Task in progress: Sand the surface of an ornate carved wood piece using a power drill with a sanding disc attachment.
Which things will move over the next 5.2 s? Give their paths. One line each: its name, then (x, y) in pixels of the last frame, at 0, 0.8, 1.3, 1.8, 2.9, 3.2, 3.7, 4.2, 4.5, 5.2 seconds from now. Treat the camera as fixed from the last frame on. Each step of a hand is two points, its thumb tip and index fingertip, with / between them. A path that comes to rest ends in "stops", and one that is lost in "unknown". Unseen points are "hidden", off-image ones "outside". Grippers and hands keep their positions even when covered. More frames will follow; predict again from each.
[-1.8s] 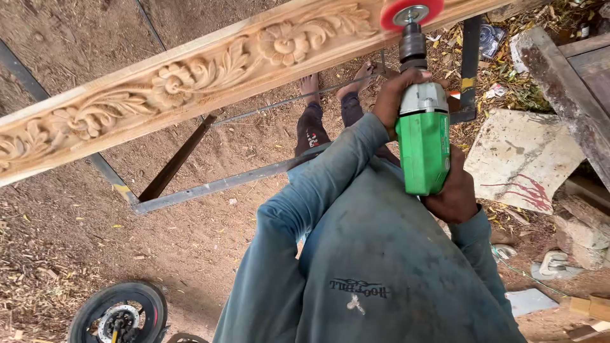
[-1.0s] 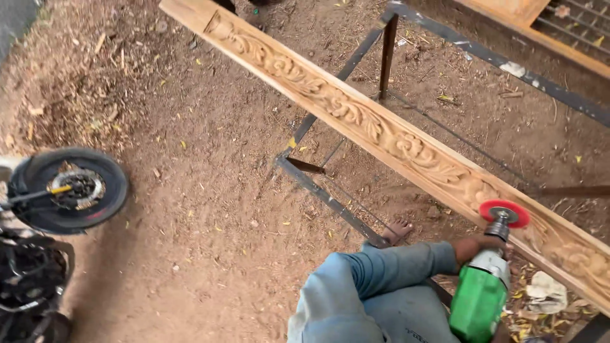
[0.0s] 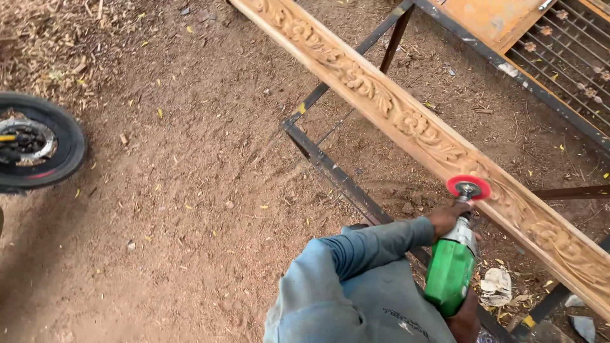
green power drill with red sanding wheel: (455, 250) (400, 244) (414, 232) (430, 225) (436, 234) (436, 230) (448, 238) (457, 242) (465, 246) (417, 210)
left hand: (469, 203)/(471, 217) (401, 199)/(404, 209) (416, 186)/(419, 199) (443, 193)/(440, 193) (453, 210)/(450, 209) (453, 206)/(452, 210) (466, 215)/(462, 218) (475, 220)/(472, 224) (481, 227)/(478, 231) (431, 186)/(429, 190)

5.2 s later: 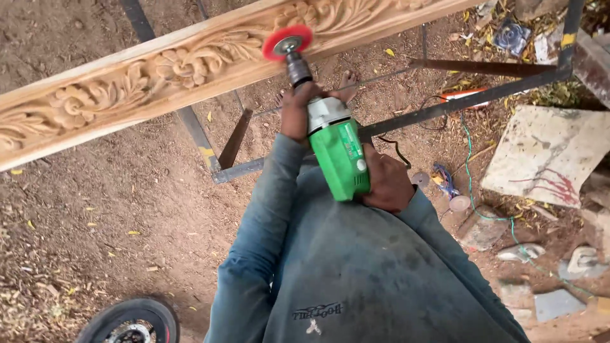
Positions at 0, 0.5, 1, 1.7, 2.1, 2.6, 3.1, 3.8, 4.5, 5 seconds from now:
green power drill with red sanding wheel: (330, 125) (375, 112) (386, 102) (334, 120) (372, 106) (303, 94) (395, 94) (332, 131) (316, 138) (347, 129)
left hand: (318, 86)/(324, 88) (369, 70)/(373, 73) (378, 59)/(387, 64) (325, 78)/(330, 78) (368, 62)/(367, 59) (287, 51)/(292, 52) (382, 57)/(390, 63) (328, 91)/(330, 94) (310, 95)/(316, 99) (338, 87)/(344, 90)
right hand: (355, 188)/(368, 141) (388, 176)/(402, 135) (395, 168)/(413, 129) (359, 187)/(369, 144) (377, 179)/(397, 137) (322, 162)/(343, 106) (356, 171)/(371, 131) (344, 191)/(358, 154) (334, 199)/(347, 158) (357, 188)/(369, 154)

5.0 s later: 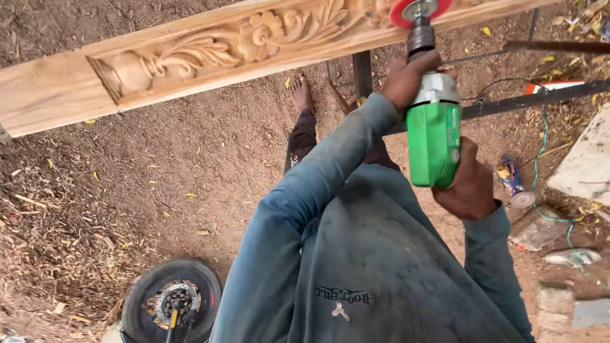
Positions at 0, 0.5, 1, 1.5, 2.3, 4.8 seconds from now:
green power drill with red sanding wheel: (433, 105) (336, 111) (424, 104) (413, 99) (382, 99) (372, 77)
left hand: (432, 57)/(436, 61) (325, 68)/(337, 70) (423, 58)/(427, 62) (409, 54)/(415, 56) (376, 51)/(380, 56) unknown
right hand: (430, 171)/(454, 135) (374, 181)/(375, 135) (432, 171)/(452, 129) (423, 171)/(441, 126) (406, 172)/(416, 126) (372, 128)/(367, 121)

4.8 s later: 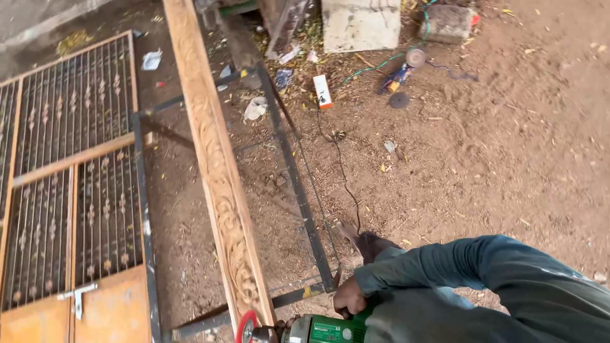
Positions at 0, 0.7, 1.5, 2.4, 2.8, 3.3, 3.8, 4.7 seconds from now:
green power drill with red sanding wheel: (315, 330) (300, 338) (291, 337) outside outside outside outside outside
right hand: (353, 314)/(350, 315) (337, 312)/(333, 317) (338, 342)/(297, 324) outside outside outside outside outside

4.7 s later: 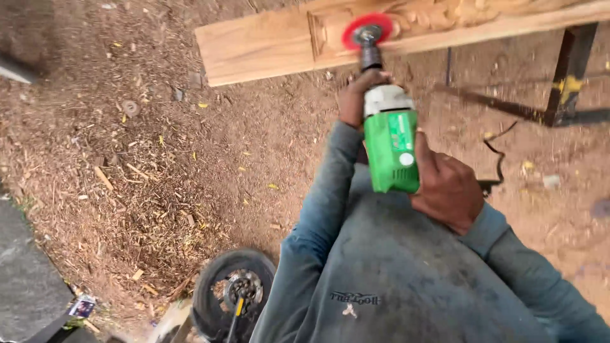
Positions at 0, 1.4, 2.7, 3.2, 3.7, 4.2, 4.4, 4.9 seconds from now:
green power drill with red sanding wheel: (388, 112) (396, 123) (393, 103) (378, 103) (402, 95) (470, 87) (480, 87) (412, 121)
left hand: (379, 76)/(389, 74) (381, 85)/(384, 87) (380, 60)/(387, 63) (364, 62)/(371, 65) (395, 51)/(404, 56) (451, 45)/(448, 47) (450, 50)/(453, 55) (396, 83)/(399, 83)
right hand: (411, 183)/(418, 130) (426, 178)/(434, 126) (415, 167)/(428, 114) (404, 161)/(414, 111) (414, 160)/(440, 108) (499, 151)/(504, 91) (512, 155)/(512, 97) (438, 179)/(453, 127)

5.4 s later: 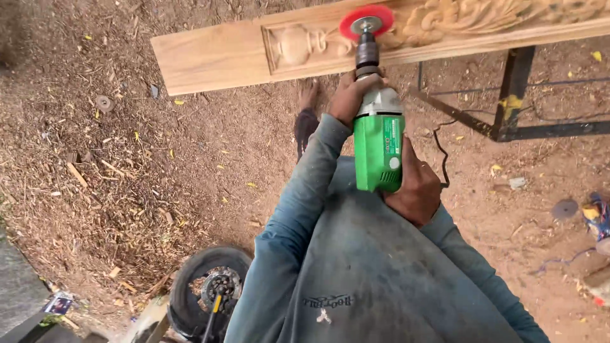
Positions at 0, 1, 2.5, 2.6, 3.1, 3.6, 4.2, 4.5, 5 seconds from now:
green power drill with red sanding wheel: (378, 116) (389, 96) (396, 90) (398, 88) (398, 89) (410, 105) (382, 97) (384, 92) (344, 82)
left hand: (377, 79)/(382, 74) (399, 67)/(401, 69) (419, 59)/(419, 64) (421, 58)/(420, 64) (416, 62)/(418, 68) (418, 71)/(419, 70) (376, 62)/(376, 65) (370, 55)/(374, 60) (317, 52)/(321, 58)
right hand: (375, 180)/(406, 134) (384, 148)/(409, 109) (359, 150)/(412, 117) (358, 143)/(412, 110) (371, 143)/(415, 106) (417, 158)/(433, 115) (397, 154)/(413, 108) (408, 155)/(426, 98) (373, 167)/(400, 105)

